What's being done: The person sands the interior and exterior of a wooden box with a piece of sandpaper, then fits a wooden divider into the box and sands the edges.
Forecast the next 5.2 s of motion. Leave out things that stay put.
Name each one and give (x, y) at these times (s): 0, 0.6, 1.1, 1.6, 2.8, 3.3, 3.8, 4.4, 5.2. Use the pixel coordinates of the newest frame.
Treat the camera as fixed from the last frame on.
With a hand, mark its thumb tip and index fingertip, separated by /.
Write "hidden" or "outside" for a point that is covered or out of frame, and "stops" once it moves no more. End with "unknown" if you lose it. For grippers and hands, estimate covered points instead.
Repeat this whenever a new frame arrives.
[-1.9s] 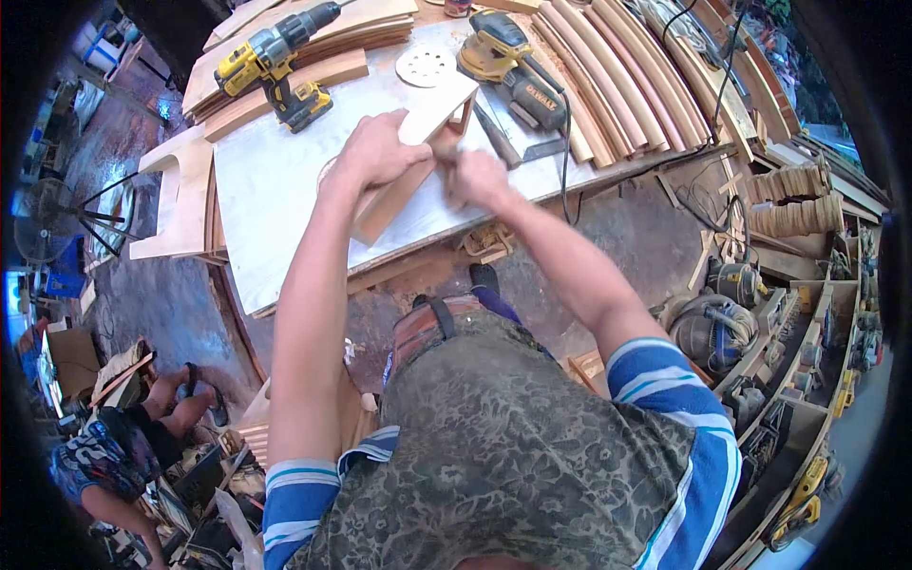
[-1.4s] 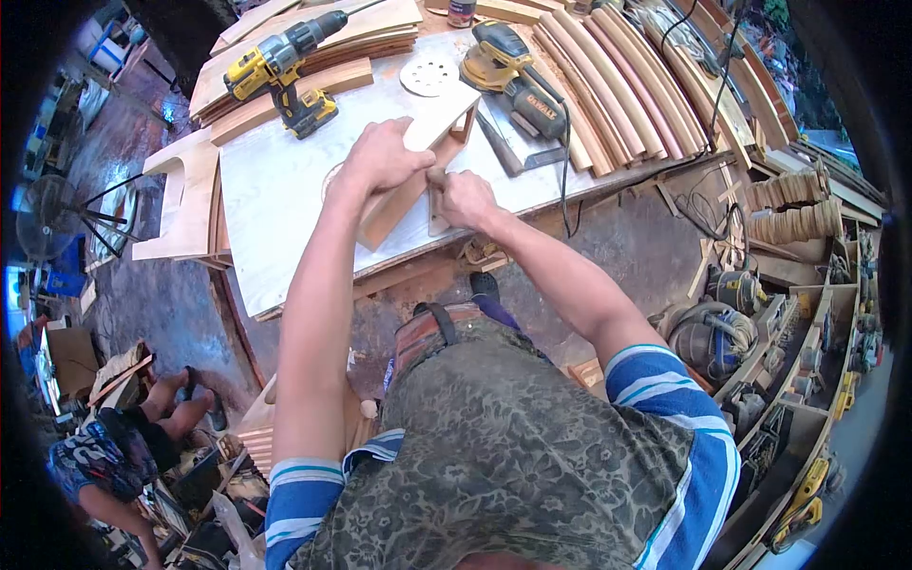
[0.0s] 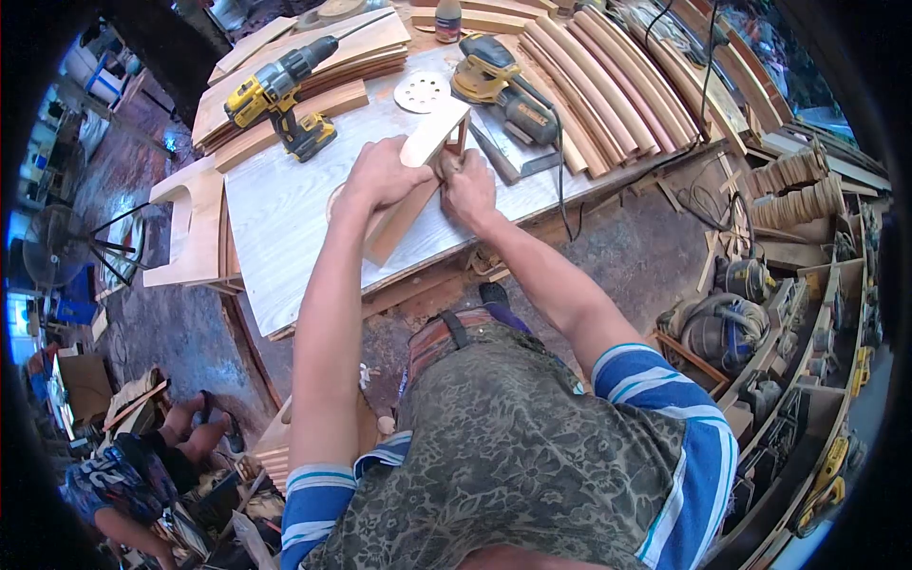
piece of sandpaper: (446, 182) (442, 186) (440, 185) (457, 185) (456, 186) (460, 185) (436, 190) (454, 180) (410, 213)
left hand: (427, 173)/(412, 153) (425, 173)/(410, 154) (425, 172)/(412, 150) (426, 177)/(415, 155) (462, 142)/(441, 112) stops
right hand: (448, 180)/(446, 159) (441, 181)/(441, 165) (445, 191)/(438, 168) (464, 179)/(455, 155) (458, 184)/(457, 154) (463, 185)/(457, 156) (449, 203)/(451, 197) (466, 191)/(458, 159) (428, 232)/(428, 227)

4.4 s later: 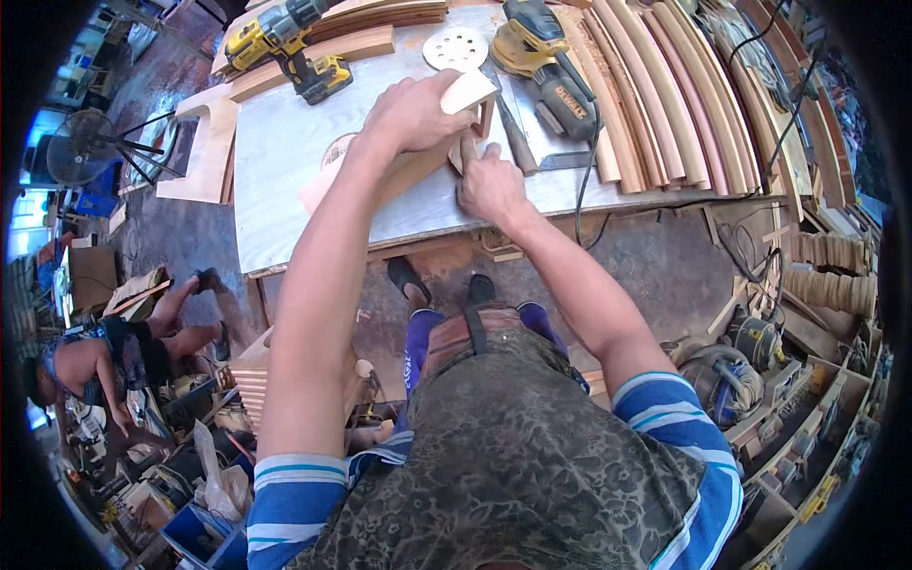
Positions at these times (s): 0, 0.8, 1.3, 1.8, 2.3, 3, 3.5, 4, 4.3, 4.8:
wooden box: (409, 154) (417, 149) (409, 153) (408, 155) (408, 155) (411, 153) (392, 167) (429, 160) (432, 155) (439, 139)
piece of sandpaper: (460, 157) (405, 182) (444, 166) (460, 152) (444, 173) (428, 184) (447, 194) (460, 217) (431, 225) (420, 224)
left hand: (470, 117)/(455, 81) (472, 119)/(455, 79) (469, 118)/(456, 80) (470, 118)/(455, 79) (469, 118)/(455, 78) (468, 114)/(456, 76) (381, 155)/(356, 104) (437, 181)/(400, 148) (433, 173)/(395, 143) (442, 164)/(397, 144)
right hand: (470, 172)/(472, 134) (418, 207)/(422, 200) (453, 186)/(455, 189) (472, 160)/(473, 157) (451, 194)/(440, 167) (443, 201)/(427, 171) (436, 203)/(440, 189) (454, 211)/(458, 205) (430, 222)/(446, 211) (414, 219)/(439, 207)

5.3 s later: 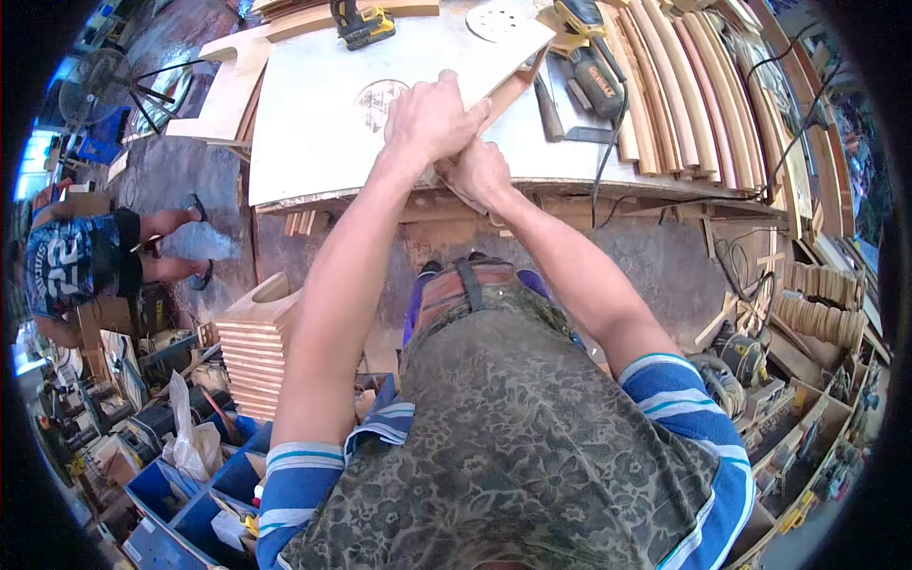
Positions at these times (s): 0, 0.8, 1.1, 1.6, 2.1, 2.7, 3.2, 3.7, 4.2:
piece of sandpaper: (450, 177) (438, 169) (437, 168) (460, 155) (467, 149) (475, 149) (440, 166) (463, 152) (510, 121)
right hand: (444, 156)/(465, 154) (443, 160)/(457, 140) (430, 154)/(452, 126) (450, 155)/(465, 137) (459, 141)/(479, 144) (474, 146)/(483, 146) (448, 157)/(464, 149) (460, 149)/(473, 128) (507, 118)/(515, 114)

